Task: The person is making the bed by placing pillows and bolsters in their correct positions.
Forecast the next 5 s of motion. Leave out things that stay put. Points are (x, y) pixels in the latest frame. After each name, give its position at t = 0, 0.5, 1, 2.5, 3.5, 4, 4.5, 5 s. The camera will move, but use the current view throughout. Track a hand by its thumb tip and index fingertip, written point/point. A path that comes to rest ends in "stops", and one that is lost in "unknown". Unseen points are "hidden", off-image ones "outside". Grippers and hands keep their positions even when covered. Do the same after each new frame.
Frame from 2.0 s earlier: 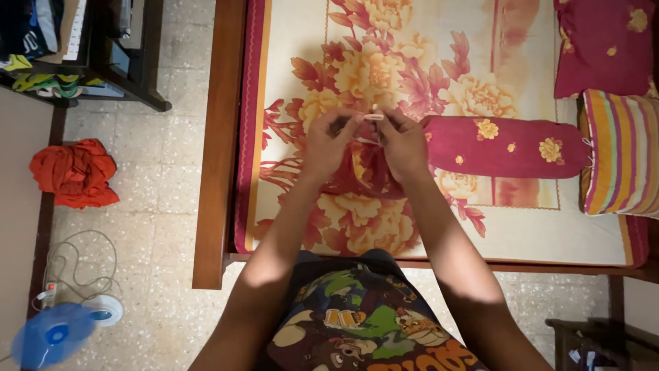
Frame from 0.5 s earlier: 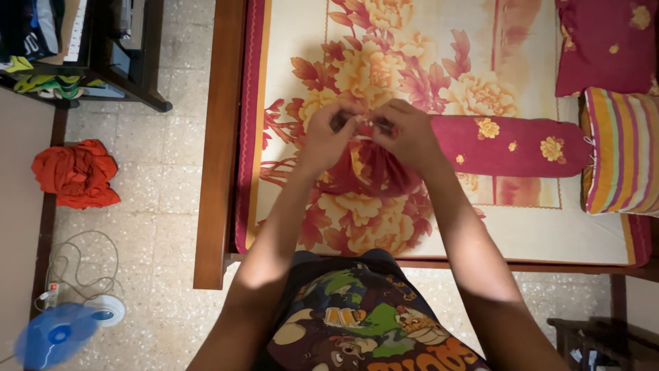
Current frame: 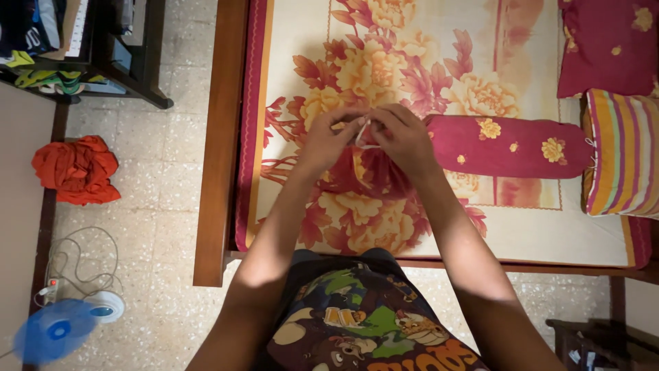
maroon floral bolster with drawstring: (369, 165) (369, 157) (356, 144) (355, 92) (367, 82) (354, 105) (349, 165) (351, 159)
left hand: (363, 120)/(367, 112) (332, 116)/(331, 110) (280, 114)/(281, 113) (332, 126)/(315, 105) (336, 168)/(299, 131) (324, 123)/(315, 117) (316, 114)/(306, 121) (303, 153)/(297, 118)
right hand: (372, 127)/(373, 114) (388, 116)/(390, 109) (416, 110)/(415, 108) (380, 107)/(409, 66) (393, 89)/(399, 82) (367, 124)/(391, 87) (376, 134)/(377, 122) (384, 128)/(370, 133)

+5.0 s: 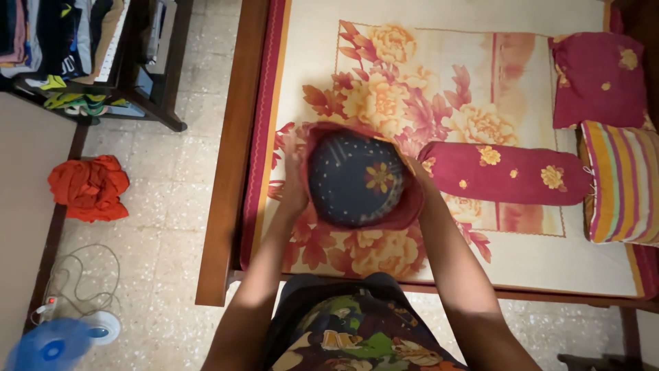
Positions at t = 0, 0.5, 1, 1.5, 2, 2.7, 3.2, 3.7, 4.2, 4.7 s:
maroon floral bolster with drawstring: (357, 177) (352, 155) (355, 160) (349, 173) (352, 186) (355, 196) (360, 196) (354, 197) stops
left hand: (313, 169)/(308, 137) (301, 142)/(316, 128) (314, 120)/(327, 122) (318, 119)/(314, 116) (327, 128)/(328, 128) (336, 136)/(337, 135) (340, 138)/(342, 134) (352, 142)/(354, 126) (357, 153)/(358, 161) (349, 159)/(346, 174)
right hand: (388, 149)/(375, 154) (401, 137)/(392, 130) (398, 143)/(401, 140) (386, 159)/(390, 168) (352, 132)/(359, 108) (361, 133)/(353, 130) (352, 141)/(352, 132) (349, 130)/(350, 123) (383, 97)/(380, 97) (403, 54)/(402, 55)

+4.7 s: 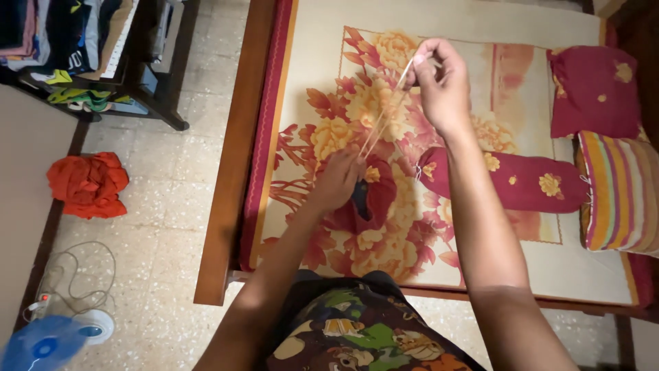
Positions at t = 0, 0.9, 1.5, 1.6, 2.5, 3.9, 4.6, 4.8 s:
left hand: (359, 157)/(355, 172) (357, 154)/(362, 159) (366, 161)/(362, 175) (364, 159)/(359, 174) (358, 159)/(357, 172) (362, 162)/(363, 176) (352, 152)/(358, 148) (353, 151)/(355, 137)
right hand: (417, 55)/(416, 56) (361, 155)/(360, 152) (413, 94)/(406, 96) (411, 93)/(404, 93) (369, 126)/(370, 130) (379, 135)/(373, 138) (379, 140)/(375, 141) (376, 143)/(371, 144)

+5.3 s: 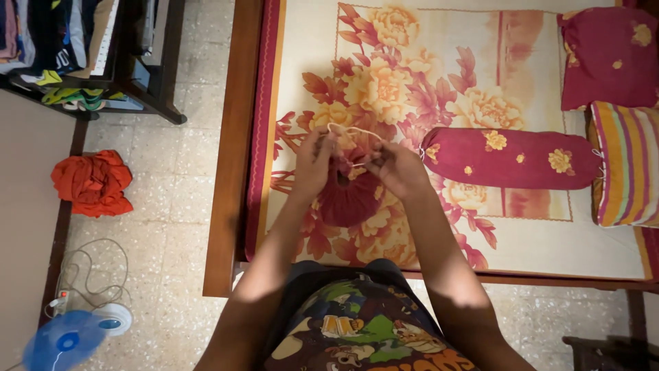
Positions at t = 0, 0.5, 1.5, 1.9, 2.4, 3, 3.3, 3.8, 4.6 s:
left hand: (332, 135)/(339, 132) (349, 144)/(352, 131) (353, 155)/(355, 139) (352, 155)/(352, 152) (342, 142)/(351, 143) (338, 149)/(340, 142) (338, 145)/(338, 140) (340, 155)/(343, 139) (327, 143)/(329, 135)
right hand: (385, 139)/(379, 145) (371, 147)/(364, 146) (362, 148)/(355, 153) (369, 144)/(360, 145) (359, 149)/(355, 143) (358, 152)/(357, 146) (353, 156)/(350, 150) (355, 151)/(356, 146) (365, 140)/(369, 142)

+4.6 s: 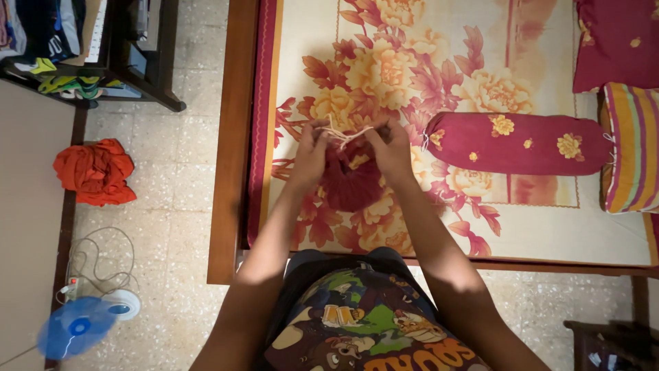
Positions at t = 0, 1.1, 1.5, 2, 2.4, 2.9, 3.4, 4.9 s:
maroon floral bolster with drawstring: (351, 175) (358, 150) (361, 151) (356, 158) (354, 159) (356, 152) (354, 149) (359, 155)
left hand: (326, 131)/(329, 122) (321, 137)/(319, 140) (304, 127)/(312, 137) (290, 136)/(292, 152) (288, 138)/(293, 150) (287, 139)/(292, 143) (289, 127)/(298, 119) (357, 134)/(347, 128)
right hand: (366, 127)/(370, 129) (413, 114)/(418, 123) (405, 123)/(406, 123) (399, 133)/(403, 133) (396, 133)/(401, 137) (407, 137)/(406, 137) (419, 123)/(414, 122) (366, 132)/(361, 130)

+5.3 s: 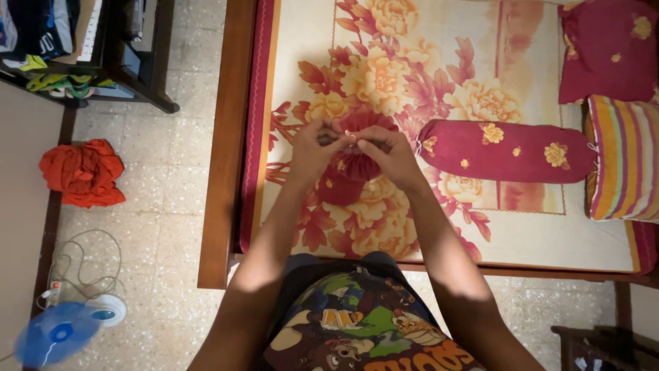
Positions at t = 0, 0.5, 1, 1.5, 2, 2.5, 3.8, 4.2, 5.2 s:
left hand: (350, 137)/(338, 134) (357, 144)/(349, 134) (356, 140)/(351, 136) (354, 132)/(356, 131) (359, 135)/(356, 133) (351, 136)/(349, 134) (293, 141)/(293, 141) (292, 142)/(293, 140) (344, 151)/(339, 148)
right hand: (363, 141)/(353, 135) (364, 138)/(357, 139) (365, 144)/(365, 136) (367, 143)/(371, 137) (366, 140)/(371, 133) (363, 142)/(366, 135) (413, 133)/(413, 132) (412, 131)/(412, 131) (396, 121)/(395, 120)

